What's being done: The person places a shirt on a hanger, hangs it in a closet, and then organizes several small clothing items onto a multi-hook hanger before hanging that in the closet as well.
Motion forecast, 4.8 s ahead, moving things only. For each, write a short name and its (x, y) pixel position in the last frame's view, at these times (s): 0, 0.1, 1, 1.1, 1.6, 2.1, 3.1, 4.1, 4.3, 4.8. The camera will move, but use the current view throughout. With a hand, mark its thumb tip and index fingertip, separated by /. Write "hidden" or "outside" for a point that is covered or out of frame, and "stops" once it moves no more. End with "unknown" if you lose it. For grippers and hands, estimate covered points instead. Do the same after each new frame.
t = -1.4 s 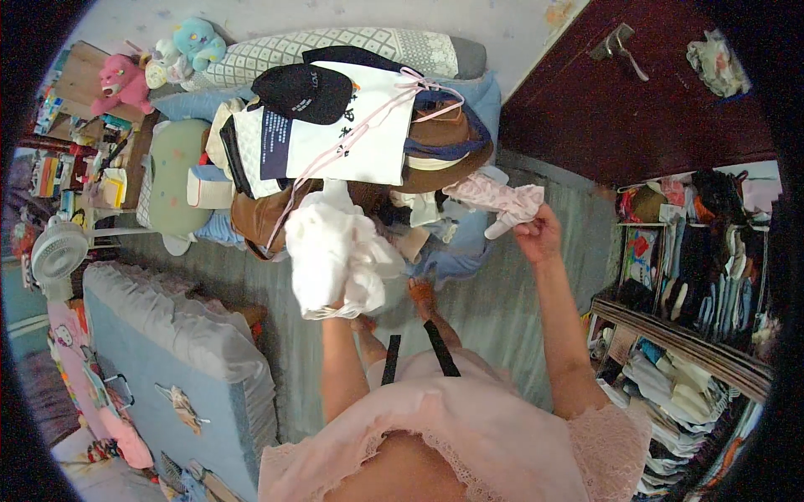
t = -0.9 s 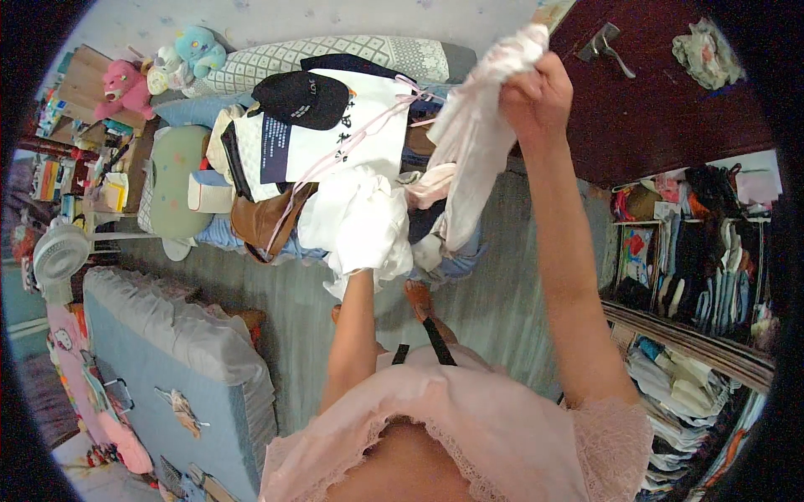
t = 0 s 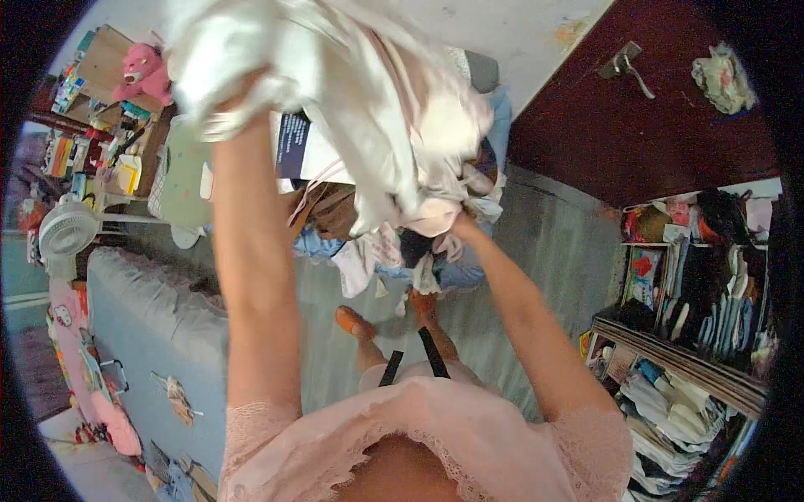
white satin garment: hidden hidden (192, 377) (204, 397) (216, 426) (198, 451) (189, 440) stops
pale pink garment: hidden hidden (302, 316) (278, 335) (221, 424) (176, 416) (169, 402) stops
bunch of beige and cream small clothes: (178, 399) (178, 399) (178, 399) (178, 399) (178, 399) (178, 399) (179, 398) (177, 404) (171, 411) (139, 276)
large white triangular hanger: hidden hidden hidden hidden (158, 392) (158, 392) (174, 376) (163, 355) stops
right hand: (438, 221)/(446, 200) (448, 216)/(456, 200) (193, 384)/(148, 336) (194, 408)/(172, 379) (183, 425)/(193, 421) (183, 461)/(179, 451) (204, 391)/(205, 383) (197, 394)/(191, 380) (180, 405)/(182, 399) (135, 276)/(149, 265)

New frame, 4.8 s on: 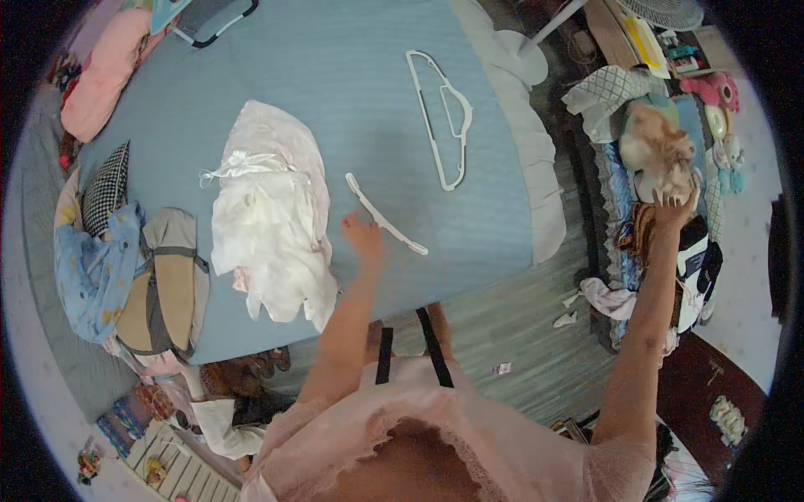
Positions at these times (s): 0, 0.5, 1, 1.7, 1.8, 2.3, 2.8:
white satin garment: (271, 232) (270, 232) (281, 240) (316, 241) (309, 244) (167, 190) (287, 221)
small white hanger: (382, 218) (374, 214) (427, 191) (315, 187) (309, 202) (360, 191) (365, 191)
left hand: (373, 224)/(356, 212) (280, 230)/(259, 233) (346, 257)/(353, 256) (264, 171)/(258, 164) (258, 170)/(256, 166) (71, 158)/(76, 131) (241, 205)/(256, 189)
right hand: (687, 185)/(673, 179) (391, 229)/(398, 210) (437, 216)/(439, 216) (349, 201)/(346, 215) (345, 213)/(344, 227) (387, 207)/(384, 219) (453, 187)/(469, 185)

